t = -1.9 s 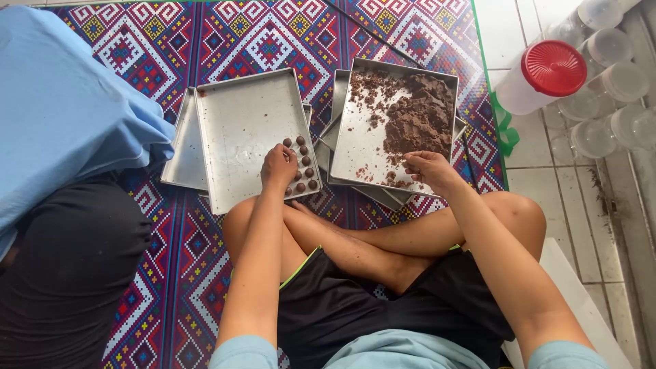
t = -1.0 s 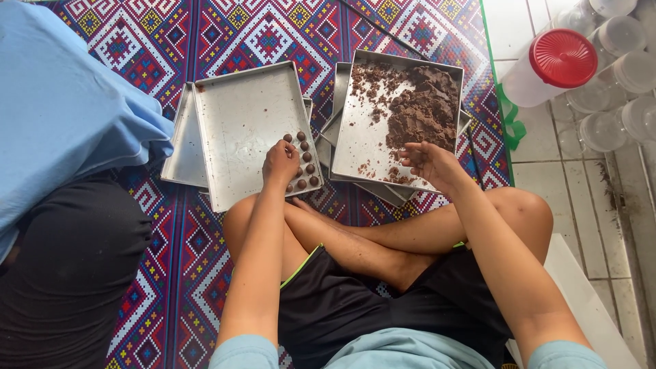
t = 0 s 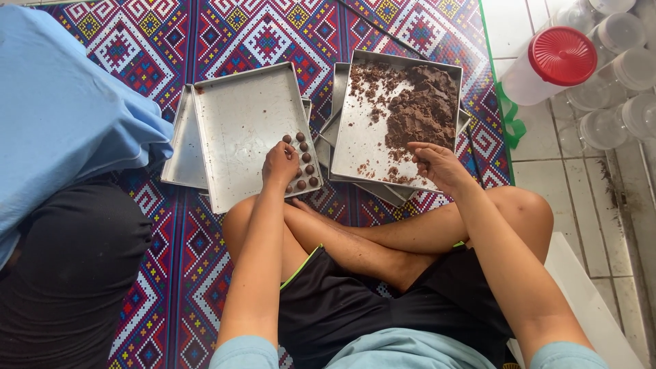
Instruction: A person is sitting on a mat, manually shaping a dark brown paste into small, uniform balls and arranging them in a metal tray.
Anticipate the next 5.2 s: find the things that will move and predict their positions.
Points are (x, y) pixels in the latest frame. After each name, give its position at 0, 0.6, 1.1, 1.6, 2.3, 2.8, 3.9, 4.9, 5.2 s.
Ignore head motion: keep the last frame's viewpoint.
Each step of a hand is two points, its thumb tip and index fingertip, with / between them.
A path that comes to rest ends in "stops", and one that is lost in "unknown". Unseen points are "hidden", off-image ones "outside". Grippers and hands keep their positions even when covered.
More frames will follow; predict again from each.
right hand: (418, 152)/(410, 143) (418, 148)/(414, 143) (437, 131)/(435, 159) (415, 155)/(418, 155) (400, 163)/(400, 154) (412, 169)/(407, 166) (401, 164)/(397, 162) (433, 137)/(431, 158) (433, 136)/(430, 155)

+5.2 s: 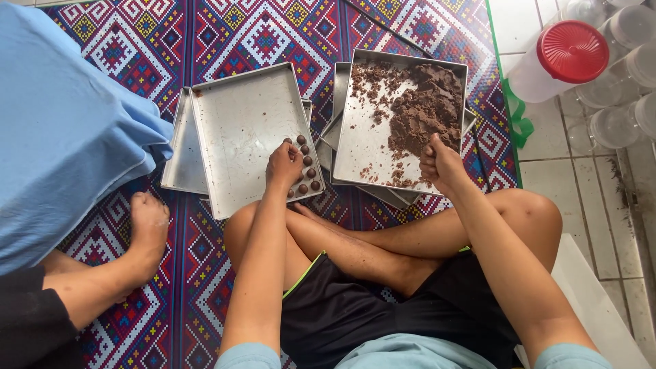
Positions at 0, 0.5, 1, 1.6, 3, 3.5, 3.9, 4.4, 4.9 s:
small lump of dark brown paste: hidden (433, 157) (424, 157) (421, 166) (430, 163) (417, 183) (397, 203) (366, 235) (367, 242)
left hand: (299, 155)/(297, 155) (298, 156)/(296, 157) (298, 155)/(296, 156) (298, 156)/(296, 156) (301, 155)/(299, 156) (306, 153)/(307, 150) (337, 200)/(366, 196) (334, 200)/(379, 184) (337, 200)/(384, 184)
right hand: (437, 134)/(433, 153) (444, 130)/(433, 151) (432, 142)/(422, 138) (423, 150)/(413, 144) (434, 141)/(425, 159) (414, 162)/(404, 169) (371, 239)/(352, 221) (368, 243)/(361, 225) (374, 243)/(362, 234)

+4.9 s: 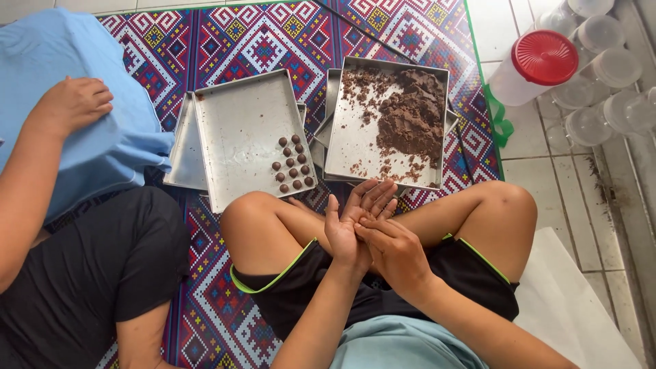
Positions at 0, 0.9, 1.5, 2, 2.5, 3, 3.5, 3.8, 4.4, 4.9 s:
small lump of dark brown paste: (357, 234) (358, 248) (361, 246) (360, 252) (360, 259) hidden hidden hidden hidden (356, 262)
left hand: (329, 195)/(373, 180) (329, 202)/(369, 192) (334, 201)/(371, 196) (335, 207)/(371, 201) (339, 215)/(372, 211) (342, 214)/(378, 213) (343, 221)/(375, 216) (338, 219)/(372, 216) stops
right hand: (363, 233)/(351, 225) (364, 255)/(353, 244) (365, 254)/(355, 242) (367, 260)/(357, 245) (365, 268)/(352, 254) (366, 271)/(356, 257) (362, 275)/(354, 258) (363, 275)/(353, 263) (364, 273)/(352, 258) (361, 273)/(349, 258)

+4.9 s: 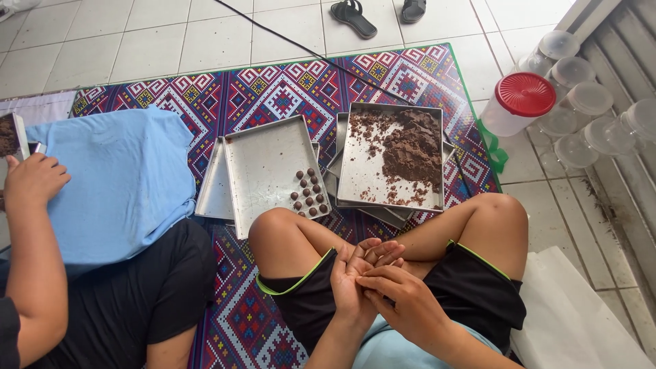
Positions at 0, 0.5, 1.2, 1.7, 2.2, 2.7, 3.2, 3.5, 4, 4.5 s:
left hand: (346, 248)/(376, 242) (341, 252)/(373, 245) (340, 253)/(370, 243) (341, 250)/(380, 236) (324, 244)/(363, 228) (325, 244)/(362, 226) (338, 250)/(376, 233) (333, 250)/(372, 233) (337, 252)/(375, 236) (324, 247)/(361, 227)
right hand: (369, 297)/(357, 282) (369, 301)/(361, 284) (368, 309)/(353, 284) (356, 312)/(355, 265) (358, 325)/(359, 275) (353, 348)/(345, 292) (354, 324)/(350, 274) (354, 345)/(346, 290) (356, 321)/(356, 272) (360, 330)/(362, 281)

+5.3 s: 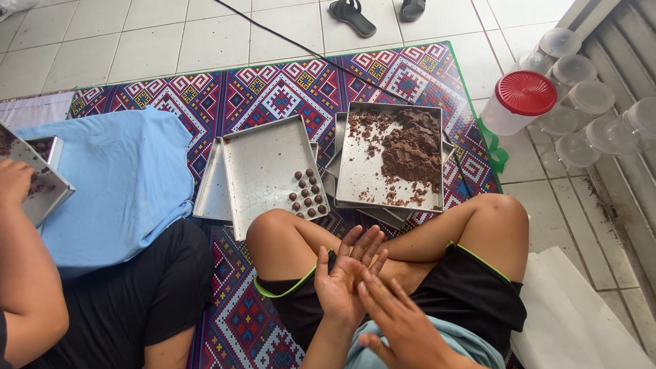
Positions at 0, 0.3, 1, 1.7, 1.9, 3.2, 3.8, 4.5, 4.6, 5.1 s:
left hand: (321, 248)/(358, 228) (333, 251)/(373, 233) (342, 253)/(382, 235) (330, 246)/(367, 225) (334, 249)/(375, 227) (322, 248)/(354, 222) (336, 252)/(371, 228) (324, 246)/(353, 219) (334, 249)/(366, 225) (336, 253)/(371, 230)
right hand: (358, 339)/(363, 287) (360, 322)/(363, 272) (354, 326)/(352, 278) (353, 348)/(346, 297) (360, 319)/(362, 271) (360, 332)/(365, 277) (355, 338)/(351, 284) (354, 348)/(353, 293) (352, 346)/(346, 295) (360, 317)/(350, 281)

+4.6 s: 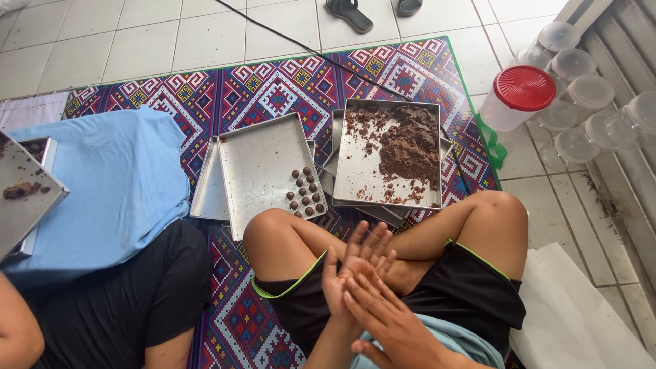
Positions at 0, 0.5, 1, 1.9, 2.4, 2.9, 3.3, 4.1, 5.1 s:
left hand: (332, 248)/(364, 223) (334, 252)/(369, 229) (333, 250)/(371, 229) (334, 253)/(370, 233) (335, 255)/(371, 235) (333, 256)/(370, 237) (334, 256)/(370, 239) (338, 257)/(374, 240) (340, 259)/(375, 242)
right hand: (351, 345)/(344, 294) (358, 316)/(348, 280) (370, 297)/(362, 284) (369, 301)/(362, 285) (373, 305)/(363, 287) (371, 304)/(360, 283) (371, 304)/(361, 281) (371, 305)/(356, 288) (369, 302)/(361, 291)

